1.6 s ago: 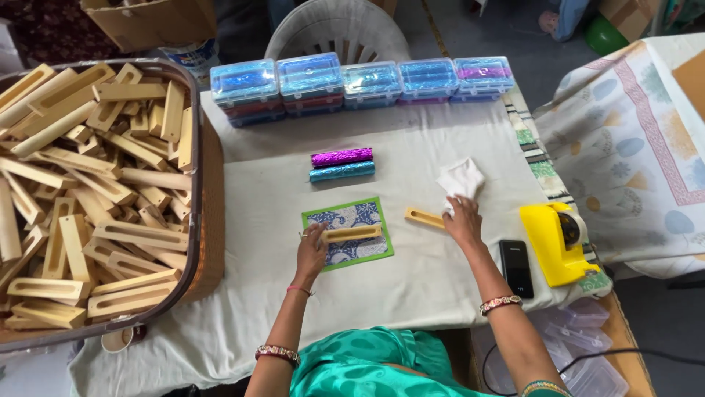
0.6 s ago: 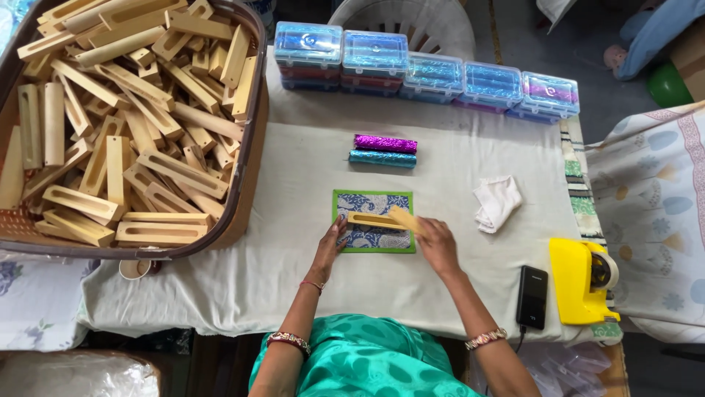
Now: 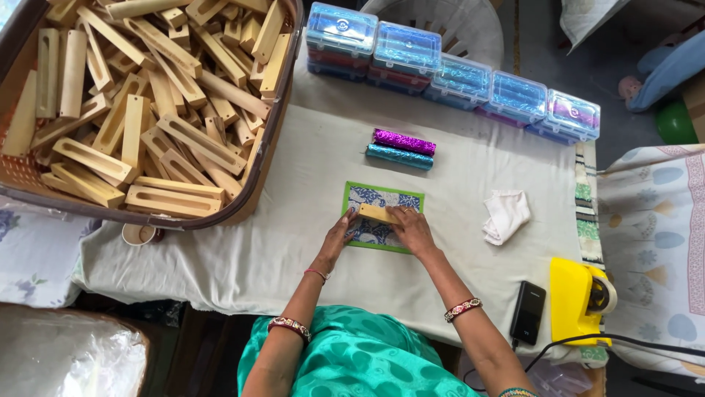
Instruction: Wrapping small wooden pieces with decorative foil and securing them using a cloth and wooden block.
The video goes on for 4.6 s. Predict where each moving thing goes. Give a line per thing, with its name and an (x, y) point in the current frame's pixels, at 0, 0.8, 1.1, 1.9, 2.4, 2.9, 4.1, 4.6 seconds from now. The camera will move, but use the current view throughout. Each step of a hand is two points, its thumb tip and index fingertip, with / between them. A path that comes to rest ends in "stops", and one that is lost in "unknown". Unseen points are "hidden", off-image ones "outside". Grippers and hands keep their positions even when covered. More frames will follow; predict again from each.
slotted wooden block: (381, 215) (382, 215) (385, 206) (388, 202) stops
left hand: (345, 216)/(351, 208) (344, 218)/(351, 210) (342, 218)/(348, 210) (339, 218)/(343, 210) (335, 243)/(333, 233) (266, 242)/(278, 253) (189, 326)/(188, 326) (204, 310)/(189, 306)
right hand: (391, 227)/(388, 207) (391, 228)/(387, 206) (394, 219)/(388, 199) (411, 225)/(416, 191) (413, 224)/(427, 196) (424, 232)/(432, 219) (435, 231)/(439, 223) (432, 229)/(438, 221)

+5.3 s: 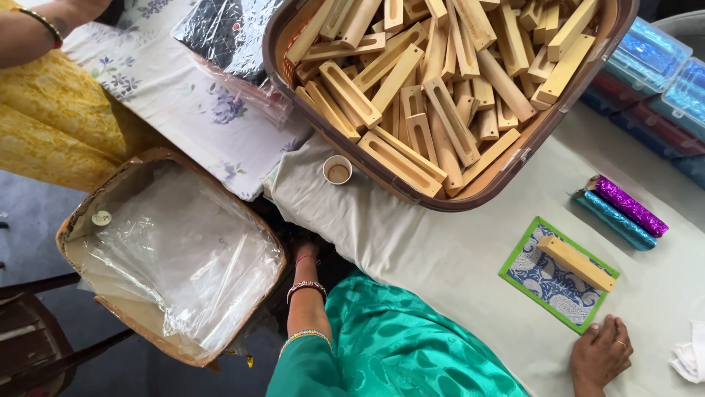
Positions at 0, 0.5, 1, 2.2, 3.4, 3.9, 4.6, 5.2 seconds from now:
shiny blue foil sheet: hidden hidden hidden hidden (497, 287) (512, 305) (509, 284) (511, 285)
left hand: (319, 234)/(307, 235) (313, 234)/(307, 235) (312, 229)/(300, 231) (296, 222)/(293, 221) (543, 341)/(543, 335) (545, 382)/(548, 374) (488, 333)/(487, 332) (469, 265)/(455, 242)
right hand: (593, 325)/(606, 321) (594, 328)/(605, 325) (601, 336)/(612, 330) (600, 333)/(611, 327) (563, 316)/(540, 298) (550, 313)/(535, 295) (536, 280)/(534, 277) (550, 286)/(552, 279)

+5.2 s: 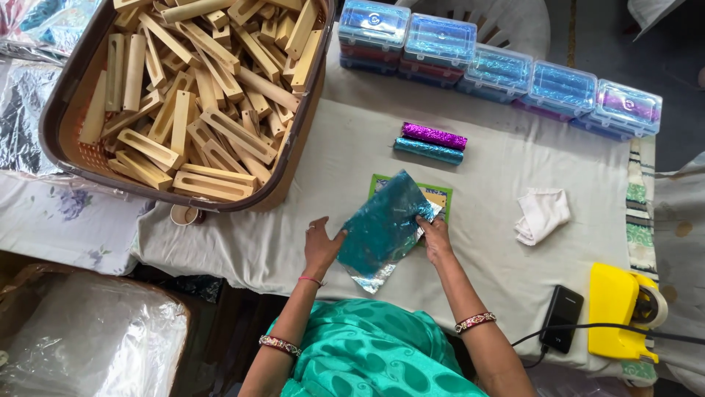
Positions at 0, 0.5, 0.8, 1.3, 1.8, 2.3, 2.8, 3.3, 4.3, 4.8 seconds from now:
shiny blue foil sheet: (386, 229) (387, 234) (384, 250) (399, 247) (382, 237) (381, 247) (399, 230) (384, 249) (385, 259) (392, 249)
left hand: (343, 230)/(326, 218) (338, 235)/(338, 235) (335, 241)/(336, 236) (395, 266)/(393, 219) (366, 213)/(369, 219) (387, 218)/(383, 221) (356, 220)/(355, 218) (357, 208)/(356, 204) (360, 222)/(367, 212) (352, 230)/(353, 217)
right hand: (416, 216)/(416, 210) (422, 223)/(423, 217) (425, 225)/(422, 223) (420, 214)/(419, 217) (415, 215)/(416, 204) (388, 217)/(395, 164) (432, 202)/(434, 198) (431, 250)/(442, 238) (380, 218)/(378, 213) (400, 210)/(400, 207)

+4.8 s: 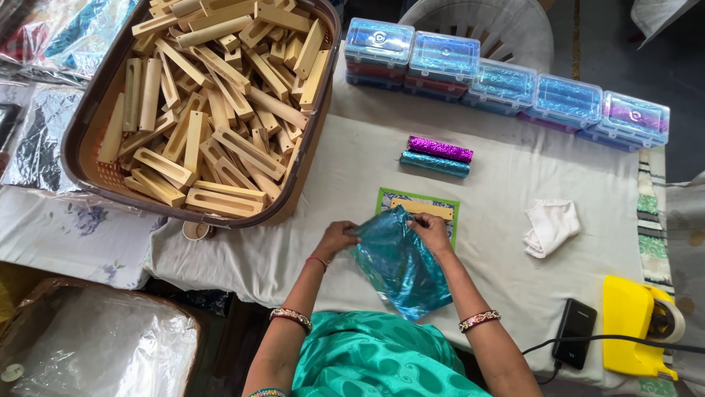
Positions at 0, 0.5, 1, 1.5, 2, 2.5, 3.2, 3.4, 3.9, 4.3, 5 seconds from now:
slotted wooden block: (423, 208) (423, 208) (423, 208) (418, 201) (487, 215) (490, 222) stops
shiny blue foil sheet: (400, 262) (383, 258) (385, 258) (382, 254) (384, 251) (379, 248) (389, 231) (386, 228) (394, 230) stops
left hand: (360, 243)/(360, 230) (336, 215)/(329, 204) (387, 254)/(385, 230) (386, 254)/(385, 228) (385, 251)/(386, 226) (384, 251)/(384, 226) (388, 236)/(383, 217) (384, 235)/(383, 217) (386, 238)/(382, 210) (364, 243)/(358, 225) (379, 232)/(379, 237)
right hand: (407, 223)/(407, 219) (406, 222)/(407, 221) (406, 221)/(409, 223) (421, 217)/(424, 192) (484, 227)/(493, 213) (400, 240)/(414, 222) (413, 229)/(414, 212) (394, 243)/(397, 232) (397, 225)/(408, 202) (400, 229)/(408, 206) (399, 230)/(407, 206)

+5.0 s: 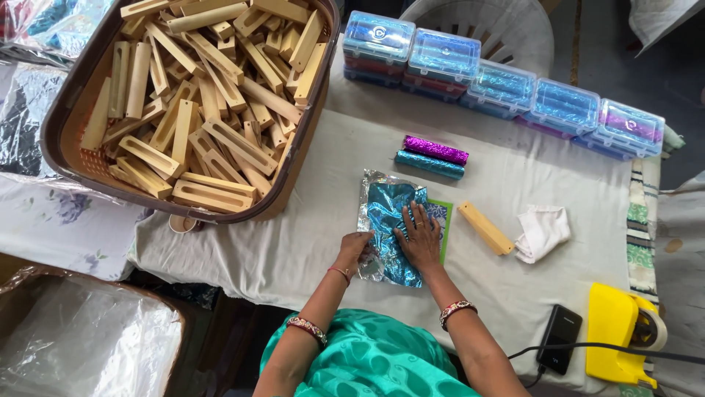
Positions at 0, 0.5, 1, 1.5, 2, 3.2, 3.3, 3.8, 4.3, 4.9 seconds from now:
slotted wooden block: (486, 227) (486, 227) (486, 227) (486, 227) (486, 227) (486, 227) (486, 227) (479, 221) (477, 220) (466, 219)
left hand: (375, 231)/(375, 236) (354, 239)/(352, 232) (382, 233)/(380, 207) (390, 235)/(396, 213) (387, 229)/(384, 204) stops
right hand: (395, 231)/(405, 206) (397, 230)/(405, 208) (397, 230)/(407, 207) (397, 233)/(403, 209) (396, 231)/(406, 206) (400, 264)/(409, 235) (400, 267)/(407, 240) (479, 233)/(493, 215) (476, 230)/(486, 213) (465, 235)/(476, 216)

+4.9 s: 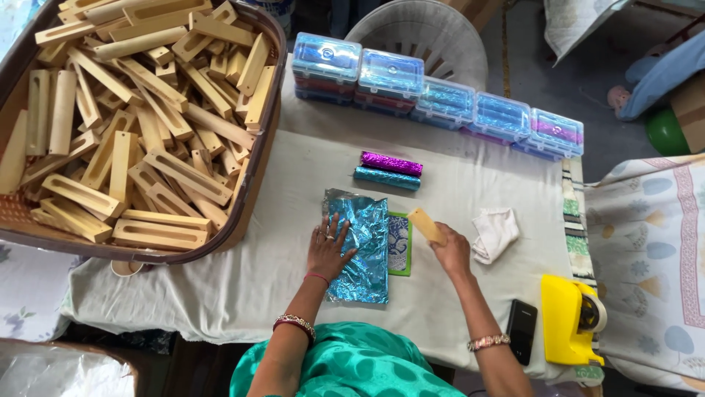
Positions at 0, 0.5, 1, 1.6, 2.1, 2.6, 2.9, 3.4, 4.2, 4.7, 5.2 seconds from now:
slotted wooden block: (427, 227) (354, 221) (354, 221) (353, 221) (351, 221) (356, 225) (357, 227) (358, 227) (358, 227) (368, 223) (366, 228)
shiny blue foil sheet: (356, 247) (356, 247) (356, 247) (356, 247) (356, 247) (356, 247) (355, 255) (356, 261) (363, 257) (367, 253) (365, 261)
left hand: (355, 249)/(346, 220) (354, 252)/(344, 224) (349, 251)/(339, 225) (336, 250)/(321, 224) (337, 251)/(322, 225) (326, 217)/(311, 203) (332, 222)/(312, 200) (334, 223)/(317, 204) (334, 220)/(335, 212) (337, 221)/(336, 220) (334, 235)/(337, 223)
right hand: (428, 243)/(436, 223) (364, 231)/(359, 212) (363, 230)/(359, 210) (362, 229)/(357, 211) (360, 229)/(355, 211) (385, 214)/(393, 201) (379, 231)/(391, 207) (380, 223)/(383, 213) (385, 225)/(388, 218) (387, 223)/(390, 220) (391, 217)/(395, 214)

